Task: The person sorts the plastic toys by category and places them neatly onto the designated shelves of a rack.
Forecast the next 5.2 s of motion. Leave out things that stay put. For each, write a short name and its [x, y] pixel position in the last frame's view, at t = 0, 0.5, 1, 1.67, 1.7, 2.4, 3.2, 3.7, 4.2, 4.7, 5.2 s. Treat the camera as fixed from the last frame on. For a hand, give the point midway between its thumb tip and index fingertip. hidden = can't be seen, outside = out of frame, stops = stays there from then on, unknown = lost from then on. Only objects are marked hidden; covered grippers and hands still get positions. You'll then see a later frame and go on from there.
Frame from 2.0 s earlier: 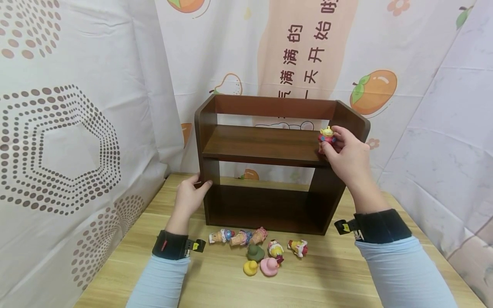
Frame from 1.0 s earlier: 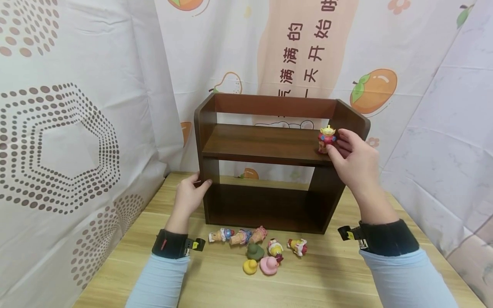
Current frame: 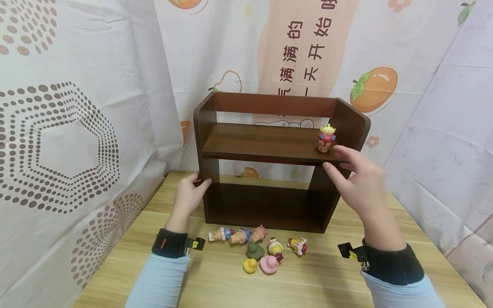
right hand: [337, 156] [328, 173] [324, 186] [320, 203] [320, 203] [319, 217] [313, 233] [309, 241] [307, 246] [305, 247] [303, 248]

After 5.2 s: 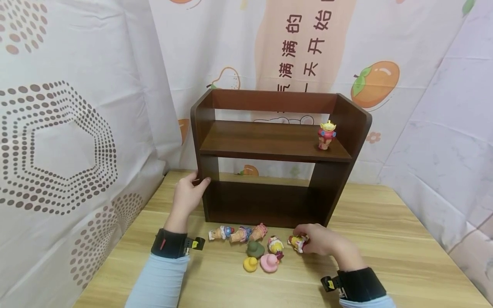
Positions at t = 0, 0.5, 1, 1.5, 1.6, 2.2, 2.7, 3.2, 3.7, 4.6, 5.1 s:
strawberry sundae figurine with yellow cone: [298, 243] [299, 242] [298, 242] [298, 242] [299, 241] [301, 236] [302, 230] [302, 224] [303, 221] [305, 211] [305, 203]
right hand: [303, 247] [303, 246] [303, 246] [304, 245] [305, 244] [306, 238] [306, 231] [306, 225] [308, 222] [312, 212] [313, 204]

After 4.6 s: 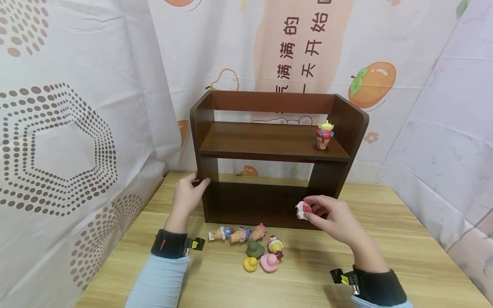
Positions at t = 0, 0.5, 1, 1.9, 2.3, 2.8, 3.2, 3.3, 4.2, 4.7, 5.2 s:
strawberry sundae figurine with yellow cone: [303, 210] [304, 202] [304, 192] [306, 168] [307, 158] [306, 147] [303, 137] [302, 135] [295, 132] [293, 137] [293, 138]
right hand: [311, 211] [311, 204] [312, 192] [316, 168] [316, 158] [314, 144] [312, 133] [312, 131] [304, 128] [301, 131] [299, 132]

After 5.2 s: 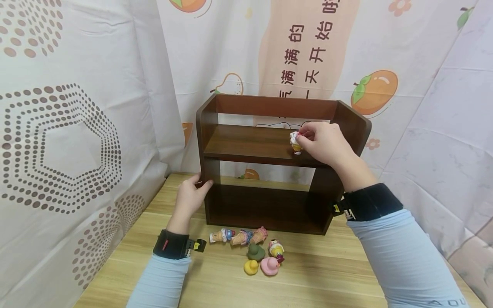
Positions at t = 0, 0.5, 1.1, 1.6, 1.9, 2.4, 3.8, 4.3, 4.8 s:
right hand: [303, 137] [305, 134] [313, 120] [307, 133] [306, 136] [305, 138] [307, 141] [311, 140] [311, 140]

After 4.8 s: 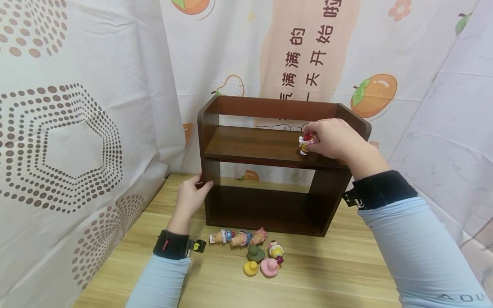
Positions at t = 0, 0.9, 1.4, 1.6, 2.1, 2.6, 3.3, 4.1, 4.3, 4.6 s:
right hand: [311, 142] [317, 126] [323, 133] [320, 142] [315, 164] [312, 179] [304, 196] [293, 213] [290, 218] [289, 224]

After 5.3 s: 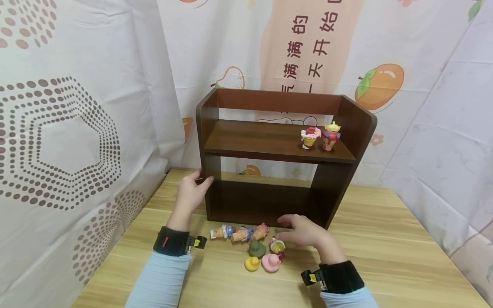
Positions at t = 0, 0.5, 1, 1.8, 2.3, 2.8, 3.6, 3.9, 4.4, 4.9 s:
pink bear dessert figurine: [278, 247] [278, 247] [276, 246] [276, 246] [276, 246] [276, 245] [280, 228] [280, 219] [282, 208] [285, 201]
right hand: [281, 233] [278, 241] [277, 244] [277, 246] [275, 247] [276, 246] [280, 226] [282, 218] [284, 207] [289, 201]

